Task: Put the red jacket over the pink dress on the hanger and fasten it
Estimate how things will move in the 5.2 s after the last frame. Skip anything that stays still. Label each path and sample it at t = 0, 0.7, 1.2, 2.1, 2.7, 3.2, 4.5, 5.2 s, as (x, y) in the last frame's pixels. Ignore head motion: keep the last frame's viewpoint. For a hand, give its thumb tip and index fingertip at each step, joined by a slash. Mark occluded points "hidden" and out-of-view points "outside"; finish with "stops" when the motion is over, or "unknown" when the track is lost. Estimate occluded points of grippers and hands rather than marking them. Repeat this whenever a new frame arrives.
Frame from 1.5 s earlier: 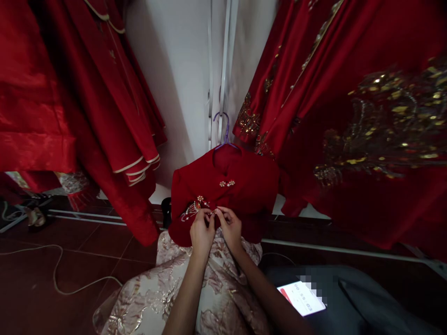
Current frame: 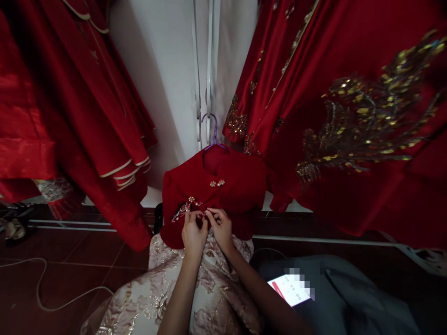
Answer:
red jacket with flower clasps: (213, 193) (214, 194) (214, 193) (215, 194) (215, 193) (214, 193) (216, 193) (226, 194)
left hand: (204, 219)/(203, 215) (205, 219)/(203, 219) (205, 219)/(204, 216) (203, 218)/(204, 216) (201, 217)/(199, 214) (204, 217)/(202, 217) (198, 202)/(198, 205) (221, 186)/(219, 184)
right hand: (209, 214)/(208, 212) (208, 215)/(207, 212) (210, 214)/(208, 210) (208, 214)/(205, 211) (223, 207)/(219, 205) (209, 216)/(209, 215) (219, 228)/(214, 228) (233, 238)/(227, 237)

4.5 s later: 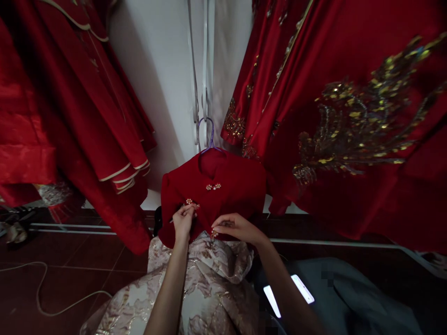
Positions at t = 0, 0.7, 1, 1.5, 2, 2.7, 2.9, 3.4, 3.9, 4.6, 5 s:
red jacket with flower clasps: (212, 196) (220, 198) (221, 197) (216, 199) (217, 171) (176, 213) stops
pink brocade dress: (198, 288) (198, 288) (198, 288) (198, 288) (198, 288) (207, 256) (209, 256) (205, 261) stops
left hand: (196, 204)/(197, 207) (218, 188)/(217, 186) (217, 186)/(218, 186) (214, 184)/(214, 180) (171, 179)/(168, 164) (176, 179)/(179, 175) (182, 172)/(184, 177) (179, 194)/(179, 197) (211, 200)/(213, 199) (221, 202)/(224, 200) (174, 189)/(176, 190)
right hand: (216, 230)/(212, 230) (230, 241)/(224, 240) (230, 233)/(224, 230) (215, 167)/(214, 163) (233, 169)/(243, 169) (254, 167)/(251, 167) (256, 163)/(254, 164) (253, 194)/(252, 196) (279, 163)/(278, 165) (265, 162)/(263, 160) (253, 162)/(253, 159)

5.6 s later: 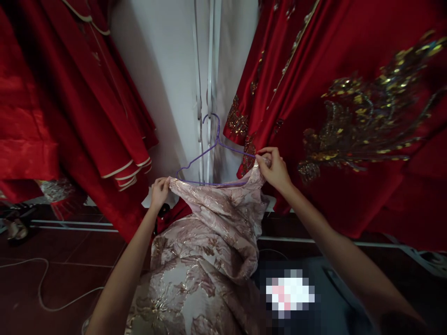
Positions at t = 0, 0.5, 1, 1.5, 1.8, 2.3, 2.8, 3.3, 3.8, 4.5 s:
red jacket with flower clasps: (176, 211) (176, 211) (179, 210) (160, 199) (192, 190) (177, 188) (173, 192) (172, 196) (205, 173) (211, 175)
left hand: (169, 180)/(172, 181) (177, 170)/(180, 171) (171, 218)/(172, 207) (169, 163)/(167, 169) (201, 152)/(199, 157) (181, 160)/(183, 164) (183, 161)/(188, 163) (182, 164)/(185, 166) (188, 164)/(187, 170) (188, 168)/(187, 173)
right hand: (258, 157)/(260, 152) (255, 160)/(258, 154) (252, 160)/(257, 154) (252, 162)/(257, 155) (251, 164)/(252, 157) (212, 180)/(215, 180) (206, 187)/(205, 184) (204, 188)/(202, 187) (230, 163)/(225, 158) (271, 173)/(272, 168)

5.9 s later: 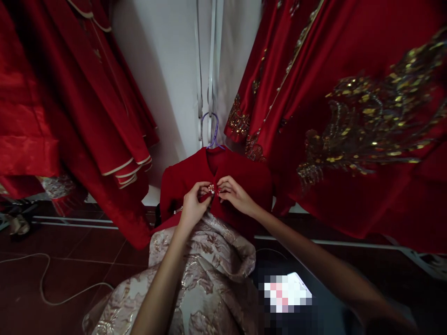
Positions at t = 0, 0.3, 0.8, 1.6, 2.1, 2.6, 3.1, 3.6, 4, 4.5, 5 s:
left hand: (210, 198)/(210, 187) (209, 199)/(210, 194) (211, 198)/(213, 194) (215, 194)/(214, 194) (214, 203)/(220, 190) (184, 214)/(186, 199) (226, 215)/(224, 204) (214, 218)/(214, 217) (198, 211)/(193, 202) (196, 206)/(192, 200) (196, 203)/(193, 198)
right hand: (220, 196)/(220, 187) (221, 197)/(220, 190) (218, 192)/(217, 187) (218, 191)/(216, 184) (219, 201)/(224, 179) (224, 211)/(224, 203) (269, 196)/(260, 193) (205, 199)/(199, 195) (204, 202)/(199, 196) (201, 202)/(197, 199) (200, 199)/(196, 197)

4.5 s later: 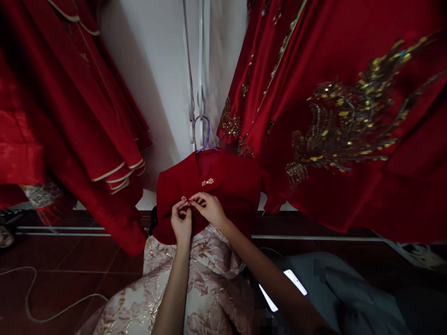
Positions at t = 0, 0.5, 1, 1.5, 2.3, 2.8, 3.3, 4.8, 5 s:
left hand: (189, 208)/(185, 202) (189, 206)/(186, 201) (188, 205)/(187, 201) (194, 215)/(196, 208) (197, 218)/(198, 215) (195, 214)/(192, 211) (195, 216)/(194, 210) (199, 217)/(197, 213) (198, 218)/(198, 214)
right hand: (193, 204)/(190, 201) (193, 201)/(189, 199) (193, 200)/(189, 199) (209, 207)/(206, 205) (216, 231)/(217, 226) (197, 206)/(199, 205) (198, 211)/(200, 209) (205, 212)/(203, 207) (205, 214)/(204, 209)

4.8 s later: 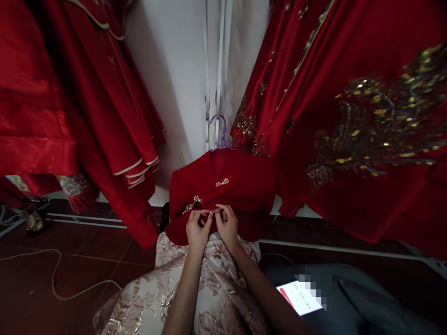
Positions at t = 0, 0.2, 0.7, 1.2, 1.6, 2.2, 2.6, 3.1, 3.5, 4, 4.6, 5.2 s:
red jacket with flower clasps: (223, 195) (223, 194) (222, 194) (223, 194) (224, 193) (223, 193) (225, 196) (225, 192) (223, 193) (222, 168) (184, 208) (184, 208)
pink brocade dress: (210, 287) (210, 287) (210, 287) (210, 287) (210, 287) (210, 287) (210, 287) (210, 287) (210, 287) (210, 287) (213, 248) (210, 252)
right hand: (218, 212)/(216, 206) (218, 213)/(216, 208) (216, 215)/(216, 212) (217, 217)/(216, 214) (225, 215)/(223, 218) (224, 215)/(223, 214) (226, 216)/(225, 214) (229, 215)/(227, 214) (227, 175)/(225, 169) (245, 167)/(255, 170) (262, 168)/(259, 168) (272, 187)/(272, 190)

